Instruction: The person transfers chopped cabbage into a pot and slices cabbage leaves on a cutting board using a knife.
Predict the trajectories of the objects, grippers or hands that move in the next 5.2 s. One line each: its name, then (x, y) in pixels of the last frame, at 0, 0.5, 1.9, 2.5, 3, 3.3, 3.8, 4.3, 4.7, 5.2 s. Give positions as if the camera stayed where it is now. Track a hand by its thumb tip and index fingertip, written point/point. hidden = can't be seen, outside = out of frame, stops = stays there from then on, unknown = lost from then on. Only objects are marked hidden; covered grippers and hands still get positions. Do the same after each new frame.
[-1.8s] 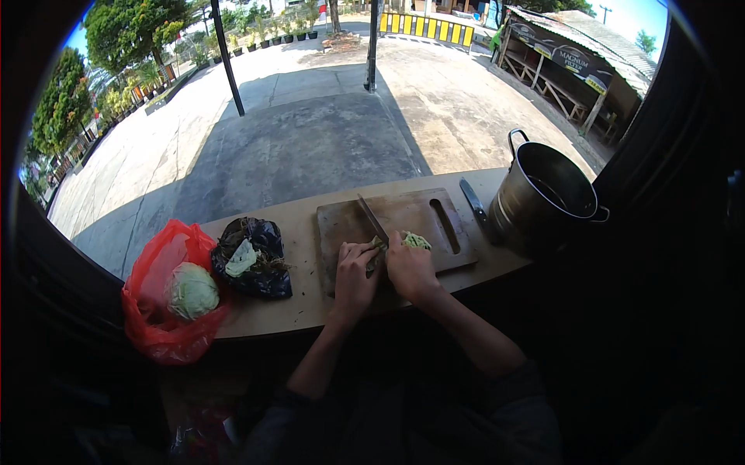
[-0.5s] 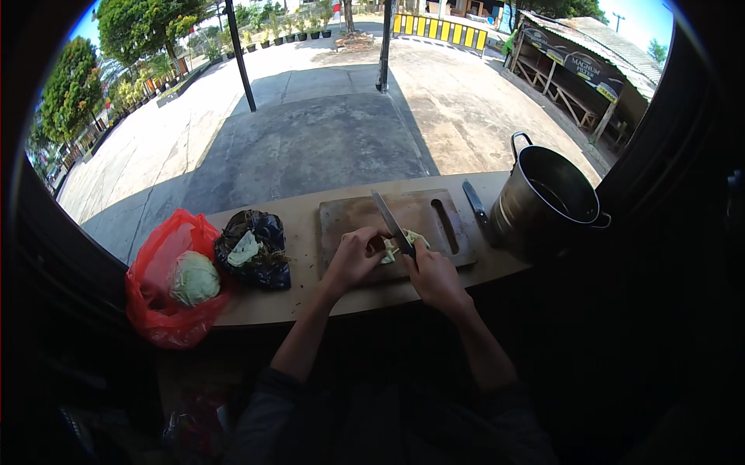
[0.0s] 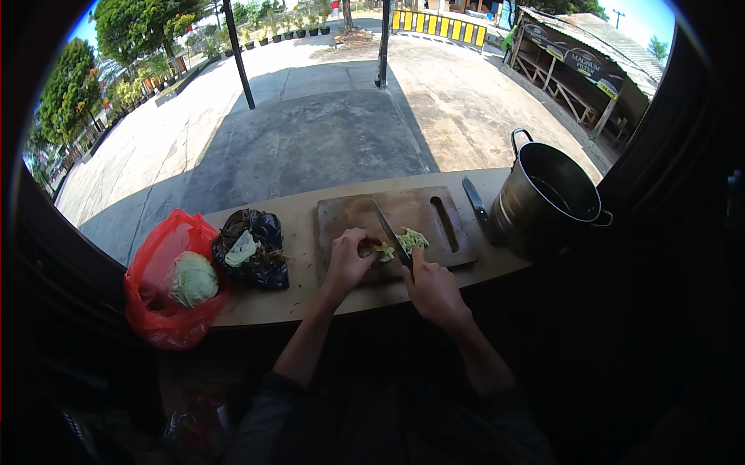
large black-handled kitchen knife: (395, 241) (390, 247) (385, 242) (385, 239) (381, 229) (383, 239) (378, 237) (387, 241) (384, 246) (374, 232)
right hand: (405, 269)/(416, 265) (403, 277)/(415, 274) (403, 277)/(409, 269) (399, 270)/(408, 262) (399, 256)/(405, 250) (396, 273)/(405, 268) (396, 264)/(398, 257) (398, 264)/(410, 261) (394, 282)/(402, 276) (392, 263)/(394, 258)

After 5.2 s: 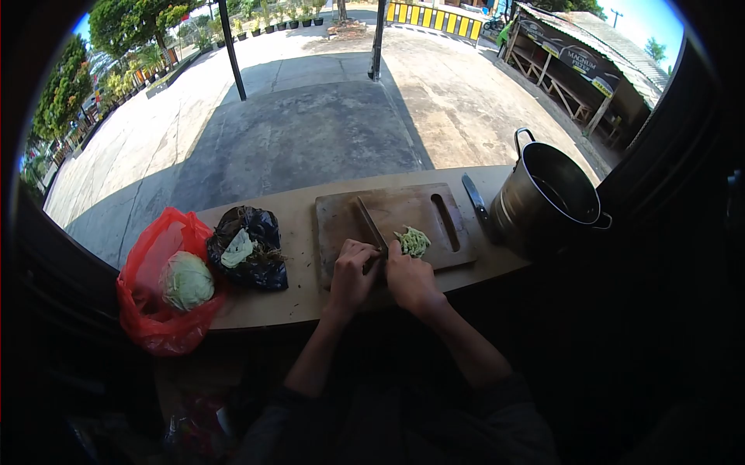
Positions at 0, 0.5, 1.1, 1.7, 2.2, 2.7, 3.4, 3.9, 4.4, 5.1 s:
large black-handled kitchen knife: (376, 231) (377, 232) (377, 233) (388, 207) (380, 236) (433, 216) (406, 248) (424, 241) stops
pile of shredded cabbage: (412, 242) (412, 242) (412, 242) (412, 242) (412, 242) (412, 242) (393, 244) (396, 245) (385, 237) (388, 241)
left hand: (380, 261)/(377, 254) (379, 262)/(376, 256) (380, 261)/(375, 251) (381, 259)/(379, 251) (381, 256)/(376, 248) (365, 250)/(363, 246) (381, 244)/(378, 237) (385, 242)/(382, 232) (418, 254)/(418, 249) (418, 254)/(418, 239)
right hand: (394, 262)/(396, 258) (397, 258)/(401, 252) (393, 255)/(401, 246) (412, 232)/(416, 230) (397, 267)/(408, 261) (435, 241)/(442, 241) (418, 270)/(427, 267) (432, 265)/(438, 264) stops

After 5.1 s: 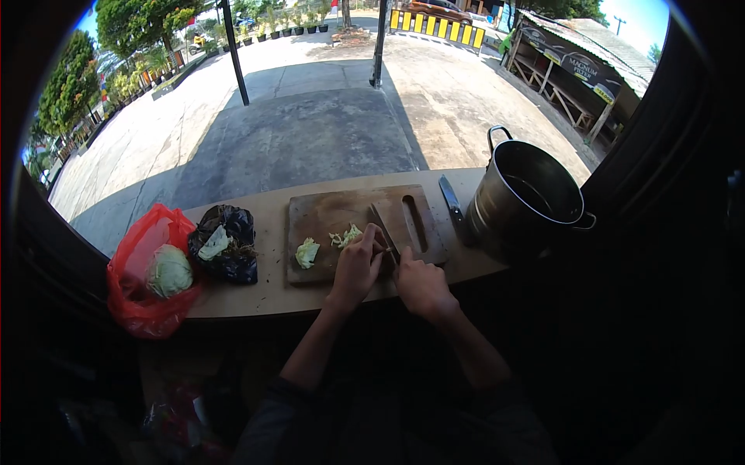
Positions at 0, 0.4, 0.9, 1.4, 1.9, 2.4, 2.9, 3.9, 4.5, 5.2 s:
large black-handled kitchen knife: (389, 238) (380, 232) (380, 232) (379, 235) (375, 230) (371, 228) (376, 229) (381, 231) (376, 234) (372, 230)
left hand: (381, 253)/(379, 237) (381, 254)/(379, 242) (377, 255)/(375, 244) (372, 253)/(371, 243) (371, 254)/(366, 243) (370, 254)/(364, 245) (360, 254)/(365, 247) (374, 254)/(377, 250) (372, 255)/(372, 247) (367, 254)/(363, 243)
right hand: (395, 265)/(405, 261) (395, 263)/(404, 257) (390, 267)/(400, 261) (386, 266)/(397, 259) (384, 258)/(395, 255) (378, 262)/(389, 255) (382, 256)/(394, 254) (391, 252)/(402, 251) (383, 265)/(395, 263) (377, 267)/(389, 262)

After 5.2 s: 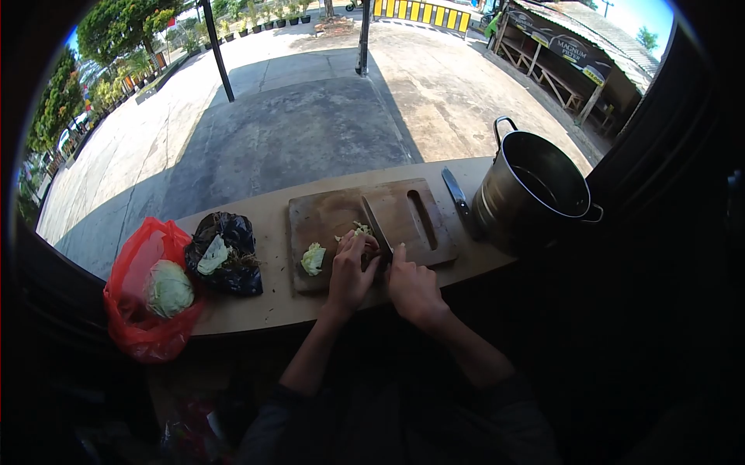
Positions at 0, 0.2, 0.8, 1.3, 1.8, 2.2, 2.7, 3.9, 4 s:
large black-handled kitchen knife: (381, 231) (383, 236) (387, 235) (386, 231) (378, 227) (378, 230) (395, 228) (389, 235) (390, 234)
left hand: (377, 256)/(373, 246) (376, 256)/(372, 248) (385, 256)/(384, 245) (384, 256)/(380, 241) (379, 256)/(375, 240) (376, 255)/(372, 245) (363, 233)/(369, 226) (384, 255)/(383, 247) (382, 252)/(384, 245)
right hand: (388, 269)/(400, 263) (388, 266)/(401, 258) (397, 260)/(410, 258) (396, 259)/(406, 250) (385, 262)/(398, 261) (387, 261)/(398, 257) (405, 252)/(417, 256) (399, 264)/(411, 263) (401, 260)/(413, 259)

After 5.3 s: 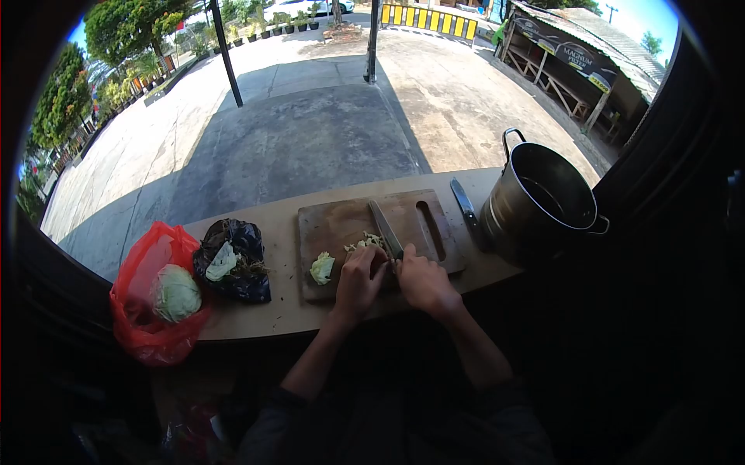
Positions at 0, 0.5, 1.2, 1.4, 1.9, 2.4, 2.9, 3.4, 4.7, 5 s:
right hand: (402, 264)/(408, 259) (394, 269)/(405, 263) (403, 267)/(415, 264) (401, 269)/(413, 266) (397, 263)/(406, 257) (393, 264)/(404, 262) (407, 273)/(419, 274) (408, 273)/(419, 272) (401, 266)/(413, 265) (397, 268)/(409, 267)

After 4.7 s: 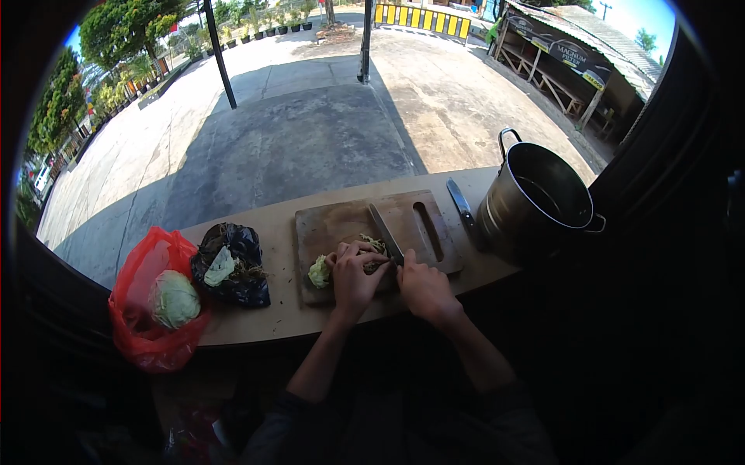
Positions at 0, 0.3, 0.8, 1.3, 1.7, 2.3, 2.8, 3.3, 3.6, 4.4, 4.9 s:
large black-handled kitchen knife: (389, 239) (388, 238) (389, 243) (382, 236) (385, 244) (393, 243) (399, 241) (403, 245) (407, 245) (394, 248) (387, 247)
left hand: (388, 264)/(384, 258) (388, 268)/(385, 260) (382, 267)/(380, 259) (382, 267)/(379, 261) (380, 265)/(378, 260) (380, 251)/(381, 243) (386, 275)/(383, 268) (387, 296)/(385, 288) (389, 276)/(390, 267) (387, 273)/(386, 267) (385, 272)/(384, 266)
right hand: (400, 267)/(411, 266) (396, 270)/(407, 269) (397, 273)/(409, 268) (389, 272)/(401, 267) (394, 277)/(405, 271) (403, 270)/(413, 269) (408, 269)/(418, 271) (412, 273)/(421, 276) (414, 273)/(424, 276) (405, 274)/(416, 270) (396, 279)/(405, 276)

